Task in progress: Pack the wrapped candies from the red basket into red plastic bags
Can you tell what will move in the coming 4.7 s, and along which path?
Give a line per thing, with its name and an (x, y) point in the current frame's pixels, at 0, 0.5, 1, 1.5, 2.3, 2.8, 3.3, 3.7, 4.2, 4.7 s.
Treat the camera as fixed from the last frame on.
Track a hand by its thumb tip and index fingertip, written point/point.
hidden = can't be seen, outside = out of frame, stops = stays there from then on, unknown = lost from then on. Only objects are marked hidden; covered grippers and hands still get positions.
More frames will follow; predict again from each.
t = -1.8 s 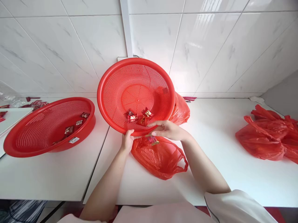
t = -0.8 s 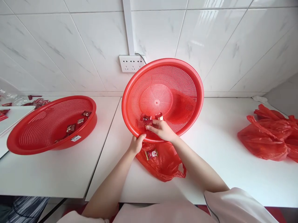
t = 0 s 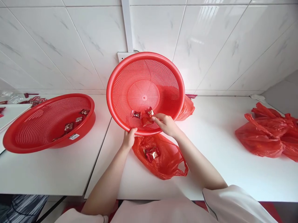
red perforated basket: (145, 94) (150, 95) (149, 95) (150, 95) (152, 96) stops
orange-red candy packet: (149, 116) (150, 127) (163, 107) (163, 109) (162, 112) (160, 116) (162, 114) (161, 113) (157, 117) (158, 156)
left hand: (137, 128)/(137, 126) (138, 129)/(139, 126) (138, 129)/(139, 125) (138, 129)/(137, 131) (139, 129)/(139, 132) (139, 130)/(138, 132) (139, 129)/(139, 130) (139, 129)/(139, 128) stops
right hand: (153, 118)/(150, 120) (150, 136)/(148, 125) (162, 110)/(158, 110) (170, 104)/(158, 107) (166, 104)/(160, 108) (163, 108)/(162, 118) (158, 113)/(159, 116) (156, 120)/(155, 114) (163, 107)/(156, 114) (152, 123)/(152, 127)

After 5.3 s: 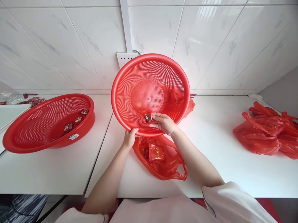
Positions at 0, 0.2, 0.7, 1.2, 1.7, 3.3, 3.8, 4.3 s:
red perforated basket: (150, 95) (150, 96) (152, 97) (147, 96) (136, 93) (5, 195) (50, 137) (38, 136)
red perforated basket: (50, 123) (50, 123) (50, 123) (50, 123) (50, 123) hidden hidden (125, 104)
dark red wrapped candy: (149, 118) (152, 118) (156, 147) (156, 147) (156, 147) hidden hidden hidden
small red wrapped candy: (152, 122) (152, 122) (150, 123) (151, 128) (148, 149) hidden hidden hidden
left hand: (138, 128)/(138, 127) (138, 128)/(137, 127) (139, 129)/(139, 128) (136, 127)/(136, 126) (129, 124)/(130, 122) unknown
right hand: (153, 116)/(148, 116) (153, 117)/(150, 116) (150, 119)/(151, 126) (149, 133)/(144, 129) (164, 122)/(155, 118) (96, 157)/(96, 141) (87, 141)/(88, 129) (127, 142)/(119, 138)

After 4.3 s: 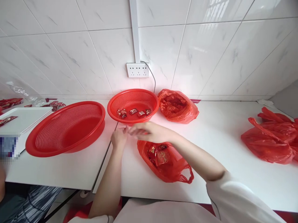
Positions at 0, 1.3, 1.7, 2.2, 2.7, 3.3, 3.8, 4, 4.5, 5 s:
red plastic bag: (164, 160) (174, 139) (158, 152) (155, 139) (160, 136) (158, 138) (169, 129) (168, 126) (175, 141) (204, 149)
right hand: (135, 139)/(128, 135) (179, 115)/(174, 110) (166, 123)/(160, 117) (175, 132)/(175, 132) (163, 115)/(155, 109) (166, 114)/(164, 111) (206, 95)/(192, 101) (222, 93)/(205, 100) (164, 139)/(163, 128) (209, 147)/(196, 148)

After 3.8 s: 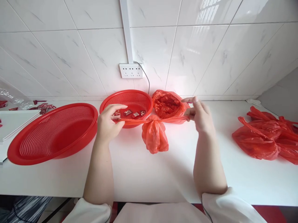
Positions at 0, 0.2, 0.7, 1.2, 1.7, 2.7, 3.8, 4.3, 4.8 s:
red plastic bag: (155, 134) (155, 132) (165, 144) (196, 151) (282, 131) (262, 127) stops
red plastic bag: hidden hidden hidden hidden hidden (168, 112) (155, 130) (158, 129) (148, 138)
left hand: (122, 121)/(128, 108) (121, 123)/(128, 108) (139, 131)/(143, 121) (139, 131)/(143, 124) (139, 132)/(142, 125) (145, 137)/(148, 130) (159, 132)/(155, 114) (137, 110)/(144, 115) (120, 124)/(124, 134)
right hand: (196, 98)/(183, 103) (211, 95)/(196, 102) (157, 141)/(156, 130) (202, 148)/(189, 149) (275, 119)/(286, 122) (167, 111)/(165, 109) (155, 129)/(154, 130) (184, 101)/(185, 112) (162, 127)/(170, 133)

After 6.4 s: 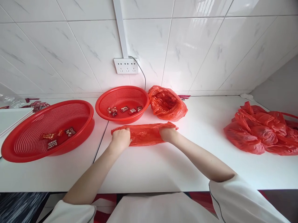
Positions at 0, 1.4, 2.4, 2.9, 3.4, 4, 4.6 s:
red perforated basket: (122, 105) (122, 105) (122, 94) (132, 90) (135, 91) (137, 92) (144, 94)
red plastic bag: (145, 134) (143, 140) stops
dark wrapped candy: hidden (114, 115) (114, 115) (114, 115) (141, 127) (148, 135) (149, 137)
red and white wrapped candy: (132, 111) (132, 111) (132, 111) (132, 111) (132, 111) (132, 111) (147, 116)
left hand: (132, 139)/(129, 134) (138, 149)/(141, 133) (129, 126)/(131, 125) (137, 129)/(140, 128) (135, 129)/(138, 127) (135, 129)/(138, 128) (139, 131)/(142, 131)
right hand: (153, 133)/(153, 131) (152, 148)/(147, 130) (151, 127)/(145, 124) (147, 121)/(145, 117) (144, 131)/(138, 126) (149, 138)/(156, 137) (141, 130)/(144, 115)

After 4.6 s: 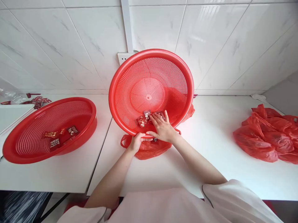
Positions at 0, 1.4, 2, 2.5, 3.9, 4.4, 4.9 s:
red perforated basket: (151, 94) (154, 94) (140, 90) (154, 92) (143, 93) (141, 92) (129, 87)
red and white wrapped candy: (154, 118) (147, 140) (147, 140) (147, 140) (147, 140) (147, 140) hidden
white and red wrapped candy: (147, 115) (147, 115) (155, 133) (154, 143) stops
red and gold candy packet: (142, 121) (142, 121) (142, 121) (144, 121) (154, 119) (152, 124) (142, 144)
left hand: (144, 133)/(147, 133) (143, 131)/(146, 137) (138, 128)/(142, 131) (143, 131)/(146, 131) (139, 128)/(142, 126) (137, 128)/(140, 128) (131, 125)/(134, 123)
right hand: (147, 133)/(149, 116) (148, 133)/(149, 117) (153, 132)/(151, 133) (147, 133)/(145, 119) (155, 121)/(152, 120) (154, 123)/(151, 124) (147, 133)/(146, 133)

